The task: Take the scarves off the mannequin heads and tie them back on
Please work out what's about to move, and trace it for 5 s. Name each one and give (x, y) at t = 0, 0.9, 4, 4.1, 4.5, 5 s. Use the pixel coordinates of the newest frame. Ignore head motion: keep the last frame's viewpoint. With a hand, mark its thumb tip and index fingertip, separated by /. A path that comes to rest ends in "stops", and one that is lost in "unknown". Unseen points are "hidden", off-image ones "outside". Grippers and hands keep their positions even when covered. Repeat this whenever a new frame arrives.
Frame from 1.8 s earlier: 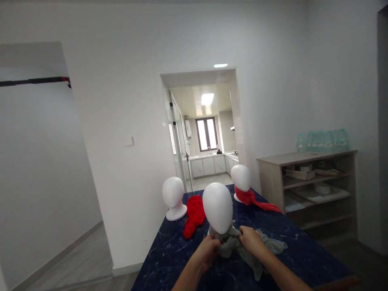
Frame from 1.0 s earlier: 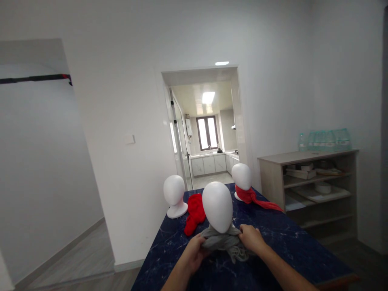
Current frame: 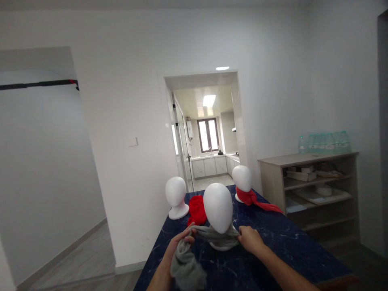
gray scarf: (207, 237) (235, 237) hidden (258, 213) stops
white mannequin head: (218, 210) (220, 209) hidden (256, 195) stops
left hand: (192, 231)/(195, 225) (226, 253)/(215, 218) (223, 243)/(222, 232) (216, 237)/(215, 228) (192, 231)/(190, 228) (194, 192)/(198, 195)
right hand: (237, 235)/(239, 238) (241, 244)/(238, 240) unknown

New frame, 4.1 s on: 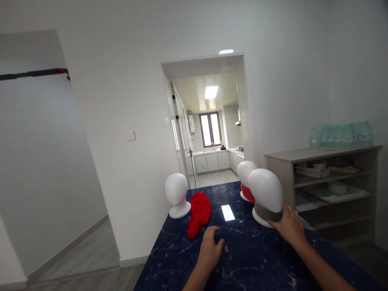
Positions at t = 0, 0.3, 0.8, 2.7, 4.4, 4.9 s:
red scarf: (199, 213) (199, 213) (202, 220) (232, 244) (341, 225) (300, 254)
white mannequin head: (177, 193) (177, 193) (177, 193) (176, 194) (218, 221) (218, 221)
left hand: (220, 241)/(219, 230) (193, 232)/(191, 228) (195, 192)/(200, 195) (184, 206)/(173, 201) (226, 238)/(210, 225) unknown
right hand: (273, 223)/(281, 210) (278, 239)/(276, 230) (262, 238)/(262, 241) (251, 242)/(246, 239) (296, 187)/(301, 203) unknown

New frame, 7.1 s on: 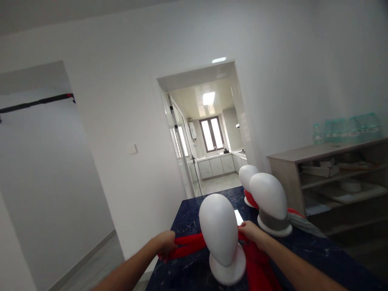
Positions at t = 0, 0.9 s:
red scarf: (250, 252) (254, 282)
left hand: (175, 252)/(171, 251) (249, 269)/(246, 257)
right hand: (233, 233)/(239, 231) (251, 261)/(247, 251)

